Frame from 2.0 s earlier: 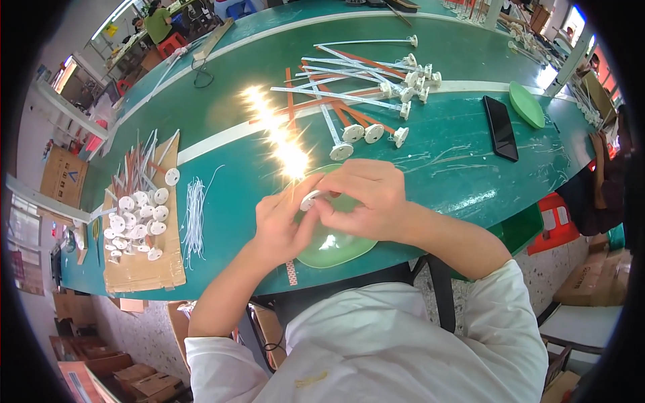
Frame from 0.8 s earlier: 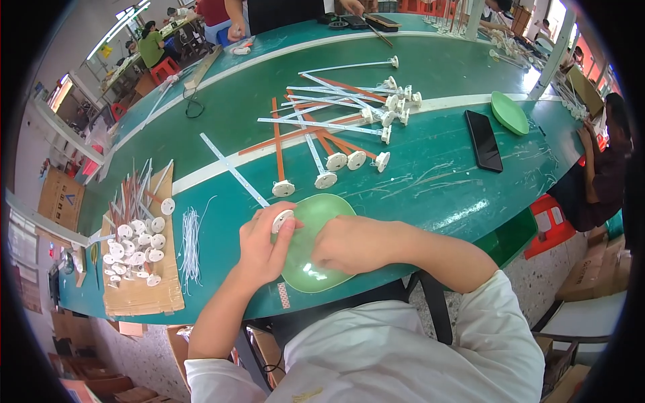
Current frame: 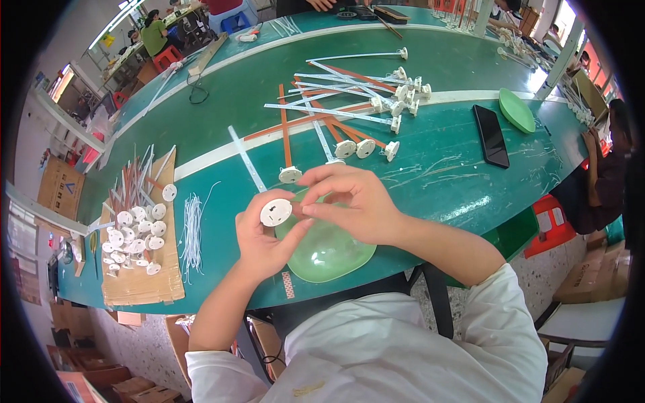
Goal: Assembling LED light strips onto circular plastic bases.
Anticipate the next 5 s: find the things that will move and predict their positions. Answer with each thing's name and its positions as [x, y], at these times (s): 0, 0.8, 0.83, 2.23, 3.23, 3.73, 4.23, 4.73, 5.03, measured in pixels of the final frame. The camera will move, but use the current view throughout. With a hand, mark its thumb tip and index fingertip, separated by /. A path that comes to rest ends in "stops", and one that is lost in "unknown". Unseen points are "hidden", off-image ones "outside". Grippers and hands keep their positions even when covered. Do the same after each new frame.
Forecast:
LED strip with round white base: [255, 178] [253, 183] [254, 183] [236, 223] [107, 130] hidden hidden hidden hidden
LED strip with round white base: [286, 141] [286, 141] [286, 141] [286, 141] [286, 141] [286, 141] [282, 158] [297, 169] [269, 182]
left hand: [307, 220]/[293, 196] [293, 215]/[285, 203] [292, 216]/[285, 203] [302, 224]/[292, 182] [144, 155]/[150, 160] [131, 175]/[118, 167] [295, 182]/[299, 168] [312, 222]/[319, 189] [315, 222]/[316, 197]
right hand: [310, 212]/[303, 204] [312, 215]/[310, 207] [312, 215]/[311, 207] [312, 218]/[309, 211] [319, 211]/[316, 201] [309, 222]/[311, 216] [318, 189]/[322, 177] [317, 213]/[313, 203] [317, 214]/[312, 203]

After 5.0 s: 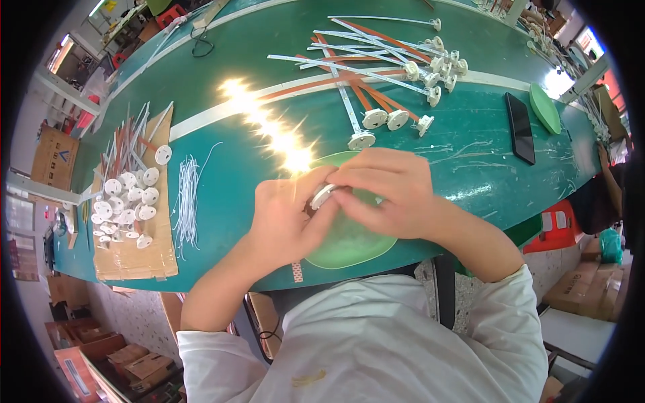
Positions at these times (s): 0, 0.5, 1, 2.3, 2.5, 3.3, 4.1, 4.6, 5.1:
LED strip with round white base: [285, 146] [293, 144] [284, 123] [261, 125] [260, 144] [256, 183] [240, 155] [55, 168] hidden
left hand: [337, 197]/[342, 169] [340, 195]/[339, 168] [328, 177]/[325, 136] [327, 181]/[315, 161] [319, 178]/[313, 142] [339, 204]/[328, 147] [317, 190]/[321, 143] [61, 169]/[68, 164] [111, 141]/[104, 124]
right hand: [342, 190]/[339, 177] [345, 192]/[341, 185] [360, 239]/[352, 226] [350, 176]/[344, 167] [349, 176]/[350, 172] [353, 188]/[351, 180] [333, 183]/[333, 174] [364, 209]/[354, 210] [339, 208]/[345, 205]

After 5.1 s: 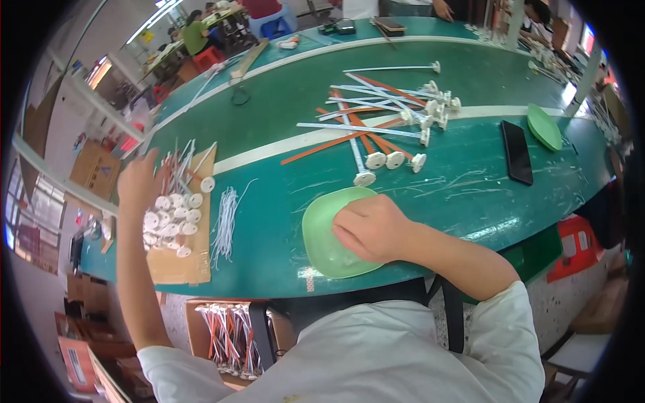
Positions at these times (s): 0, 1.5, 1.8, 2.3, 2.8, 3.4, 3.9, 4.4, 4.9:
LED strip with round white base: [373, 130] [314, 145] [312, 156] [308, 146] [273, 146] [277, 144] [266, 147] [274, 152] [275, 152]
left hand: [162, 167]/[156, 151] [318, 202]/[335, 184] [326, 212]/[339, 189] [320, 199]/[340, 186] [285, 179]/[305, 167] [294, 186]/[307, 171] [293, 187]/[304, 167] [303, 189]/[313, 171] [307, 188]/[315, 173]
right hand: [342, 231]/[345, 228] [332, 204]/[331, 194] [343, 208]/[337, 199] [338, 206]/[333, 195] [336, 227]/[331, 199] [350, 253]/[355, 250] [334, 226]/[329, 217] [335, 205]/[332, 196] [338, 225]/[333, 218]

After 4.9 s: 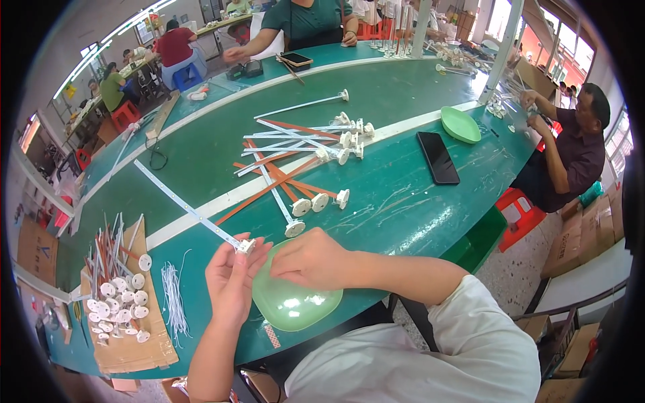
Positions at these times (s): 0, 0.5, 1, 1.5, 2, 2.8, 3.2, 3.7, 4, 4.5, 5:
LED strip with round white base: [204, 222] [216, 227] [223, 227] [231, 226] [236, 224] [206, 269] [213, 276] [214, 262] [217, 262] [150, 211] hidden
left hand: [243, 252]/[247, 234] [239, 258]/[252, 243] [237, 249]/[254, 235] [245, 252]/[264, 241] [246, 252]/[264, 242] [253, 275]/[253, 235] [253, 273]/[245, 236] [254, 276]/[250, 242] [247, 272]/[252, 242] [200, 228]/[193, 209] [100, 272]/[87, 281]
right hand: [282, 279]/[276, 274] [285, 276]/[277, 271] [284, 270]/[273, 262] [293, 269]/[276, 264] [290, 273]/[282, 265] [280, 262]/[273, 255] [287, 267]/[276, 256] [280, 275]/[269, 263] [276, 269]/[274, 262] [285, 239]/[282, 235] [360, 216]/[361, 212]

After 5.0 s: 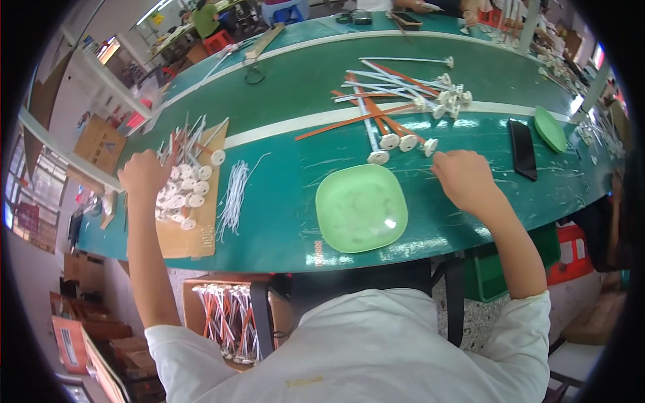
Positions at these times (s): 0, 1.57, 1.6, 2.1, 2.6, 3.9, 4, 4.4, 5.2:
LED strip with round white base: [363, 118] [339, 121] [339, 122] [317, 116] [317, 119] [300, 121] [298, 121] [303, 122] [312, 124]
left hand: [168, 156]/[150, 163] [345, 177]/[357, 158] [345, 177]/[357, 158] [331, 185]/[342, 164] [328, 180]/[342, 165] [316, 169]/[327, 151] [315, 166]/[326, 149] [312, 163]/[328, 150] [315, 158]/[335, 150]
right hand: [442, 171]/[444, 167] [359, 173]/[359, 159] [357, 179]/[355, 169] [350, 182]/[351, 175] [353, 180]/[349, 170] [352, 184]/[350, 176] [356, 185]/[352, 176] [355, 185]/[348, 174] [358, 178]/[355, 165]

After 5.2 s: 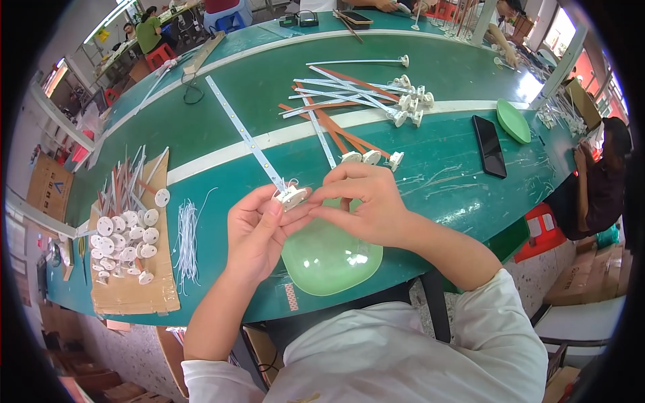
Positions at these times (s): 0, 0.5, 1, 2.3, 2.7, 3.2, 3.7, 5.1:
LED strip with round white base: [259, 153] [251, 155] [232, 196] [216, 130] [75, 195] hidden hidden hidden
LED strip with round white base: [324, 142] [324, 142] [324, 142] [324, 142] [324, 142] [324, 142] [324, 142] [305, 190]
left hand: [269, 197]/[291, 183] [276, 203]/[284, 181] [292, 215]/[280, 181] [271, 169]/[263, 142] [80, 195]/[80, 203] [103, 180]/[89, 179] [274, 154]/[277, 153] [273, 166]/[283, 183]
right hand: [321, 211]/[315, 198] [324, 206]/[314, 199] [315, 214]/[309, 208] [309, 204]/[306, 191] [310, 217]/[311, 208] [312, 214]/[313, 207] [354, 159]/[344, 152] [323, 245]/[312, 231]

